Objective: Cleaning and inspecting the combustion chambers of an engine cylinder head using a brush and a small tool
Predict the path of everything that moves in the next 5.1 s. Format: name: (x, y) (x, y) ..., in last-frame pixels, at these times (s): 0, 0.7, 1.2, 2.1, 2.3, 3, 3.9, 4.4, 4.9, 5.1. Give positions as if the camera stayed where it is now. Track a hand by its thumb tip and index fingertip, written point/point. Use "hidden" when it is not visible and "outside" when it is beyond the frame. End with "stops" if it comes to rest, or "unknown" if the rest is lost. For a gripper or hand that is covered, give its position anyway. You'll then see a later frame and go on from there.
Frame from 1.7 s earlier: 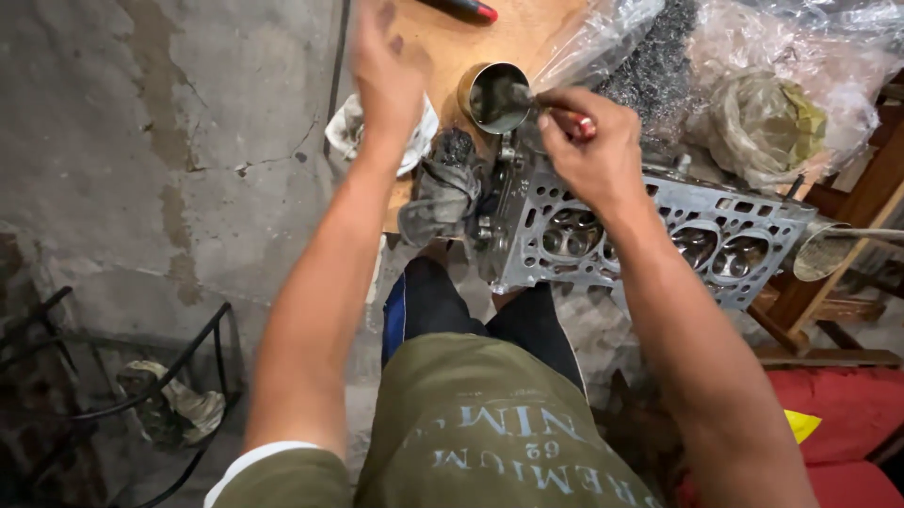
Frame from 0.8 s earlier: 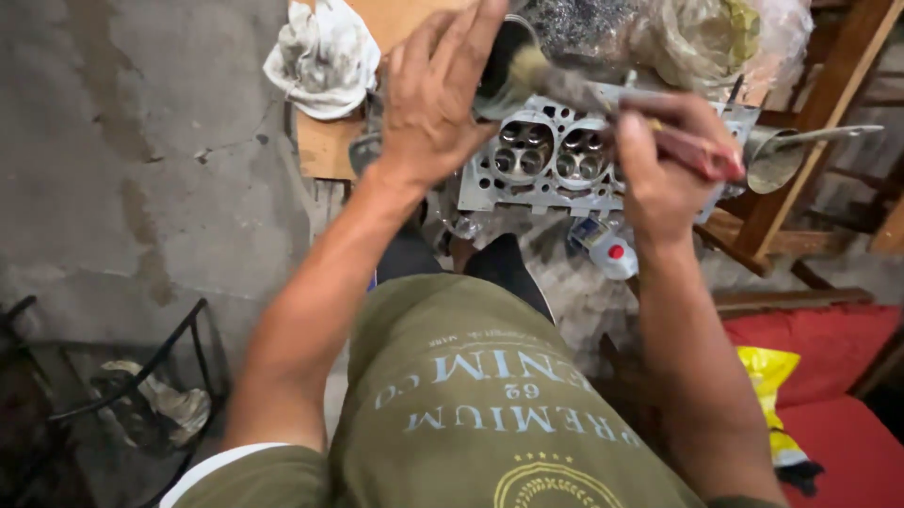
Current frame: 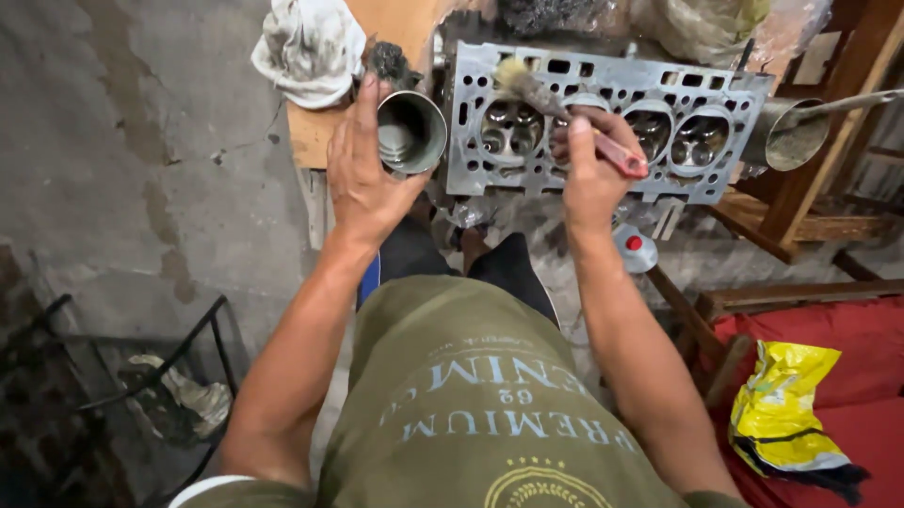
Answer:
open metal tin can: (407, 133) (395, 133) (400, 131) (386, 145) (373, 157) (392, 167) (419, 229) (432, 250) stops
red-handled paintbrush: (572, 120) (610, 151) (603, 161) (554, 125) (550, 122) (550, 148) (548, 147) (573, 137) (572, 131) (542, 111)
left hand: (439, 146)/(367, 82) (416, 154)/(358, 82) (423, 144)/(361, 78) (421, 166)/(343, 104) (419, 174)/(338, 109) (425, 181)/(343, 126) (443, 230)/(376, 210) (456, 241)/(389, 232) (454, 243)/(382, 237) (453, 241)/(384, 238)
right hand: (566, 123)/(562, 117) (612, 157)/(609, 148) (614, 155)/(609, 150) (547, 136)/(551, 150) (536, 132)/(546, 139) (546, 148)/(545, 144) (542, 142)/(537, 141) (562, 131)/(558, 131) (557, 146)/(553, 149) (539, 128)/(535, 130)

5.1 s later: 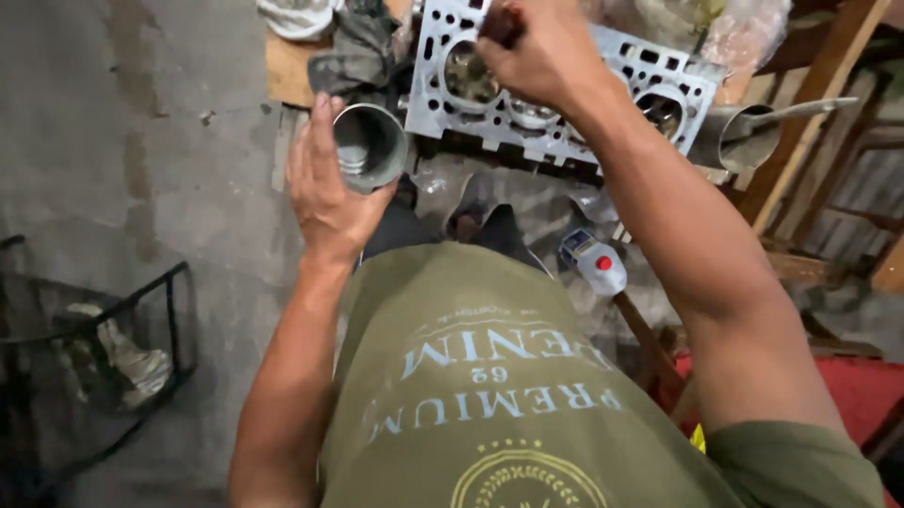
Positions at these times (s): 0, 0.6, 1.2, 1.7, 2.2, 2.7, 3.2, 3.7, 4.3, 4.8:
open metal tin can: (367, 147) (395, 121) (414, 122) (421, 120) (418, 117) (445, 117) (499, 137) (559, 113) outside outside
red-handled paintbrush: (497, 31) (601, 97) (587, 100) (614, 81) (618, 78) (667, 126) (715, 125) (642, 132) outside outside
left hand: (400, 155)/(320, 109) (423, 135)/(353, 77) (440, 142)/(373, 70) (447, 138)/(384, 70) (438, 147)/(380, 71) (460, 138)/(409, 68) (511, 148)/(470, 84) (578, 150)/(529, 54) outside outside
right hand: (494, 49)/(490, 51) (577, 99)/(573, 95) (578, 106)/(574, 102) (595, 95)/(589, 96) (615, 82)/(609, 80) (655, 118)/(650, 115) (696, 110)/(687, 113) (598, 146)/(620, 81) outside outside

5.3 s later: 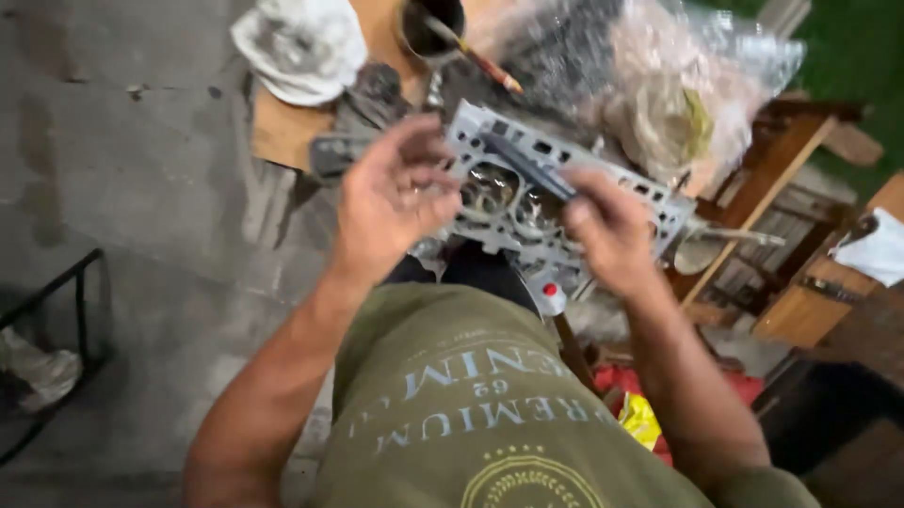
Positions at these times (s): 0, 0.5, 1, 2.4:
black and red utility knife: (537, 171) (540, 379) (555, 369) (671, 283)
left hand: (458, 201)/(426, 122) (530, 356)/(522, 333) (550, 353)/(544, 338) (526, 336)/(519, 328)
right hand: (565, 204)/(554, 176) (556, 398)/(536, 362) (561, 369)/(554, 364) (653, 249)/(661, 237)

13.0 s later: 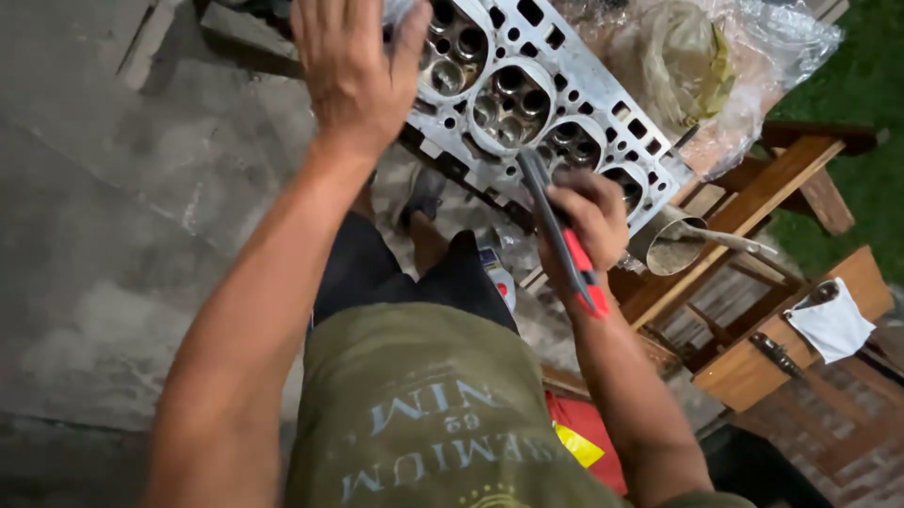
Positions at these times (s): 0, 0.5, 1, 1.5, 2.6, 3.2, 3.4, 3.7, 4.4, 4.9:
black and red utility knife: (564, 234) (486, 262) (519, 235) (525, 223) (538, 184) (535, 192) stops
right hand: (536, 209)/(546, 197) (493, 302)/(497, 258) (511, 269)/(509, 234) (511, 251)/(533, 218) (542, 223)/(544, 180) (544, 226)/(544, 183) stops

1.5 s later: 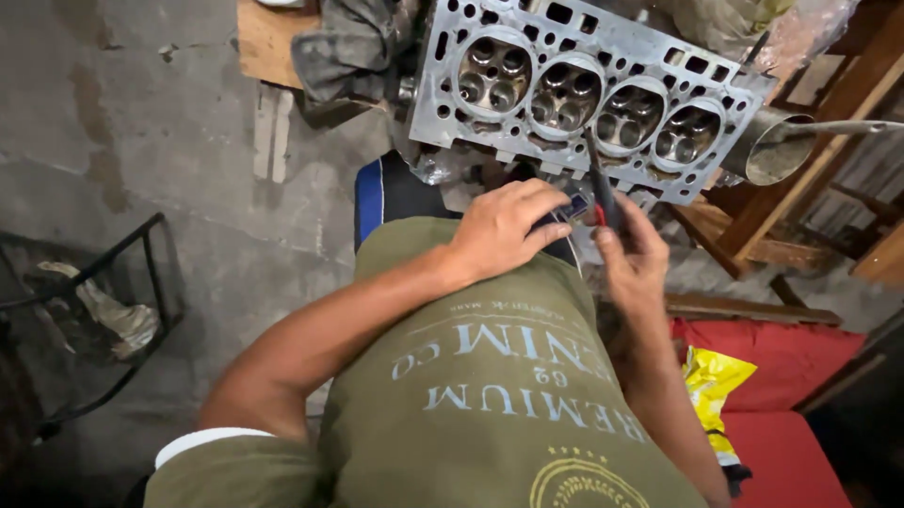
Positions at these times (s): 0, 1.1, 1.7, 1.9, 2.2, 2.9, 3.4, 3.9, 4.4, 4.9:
black and red utility knife: (603, 198) (607, 161) (606, 168) (610, 164) (605, 163) (607, 163) (605, 166) (603, 164) (601, 164) (612, 165)
left hand: (567, 225)/(567, 198) (550, 189)/(575, 142) (543, 196)/(574, 145) (537, 198)/(574, 146) (532, 203)/(570, 145) (533, 204)/(572, 147) (529, 205)/(570, 148) (536, 213)/(570, 146) (535, 211)/(570, 147) (536, 207)/(576, 151)
right hand: (597, 225)/(610, 190) (620, 191)/(612, 154) (622, 194)/(613, 157) (628, 191)/(616, 157) (625, 191)/(613, 155) (624, 195)/(613, 158) (626, 195)/(614, 159) (620, 197)/(609, 159) (620, 196)/(611, 159) (634, 195)/(620, 157)

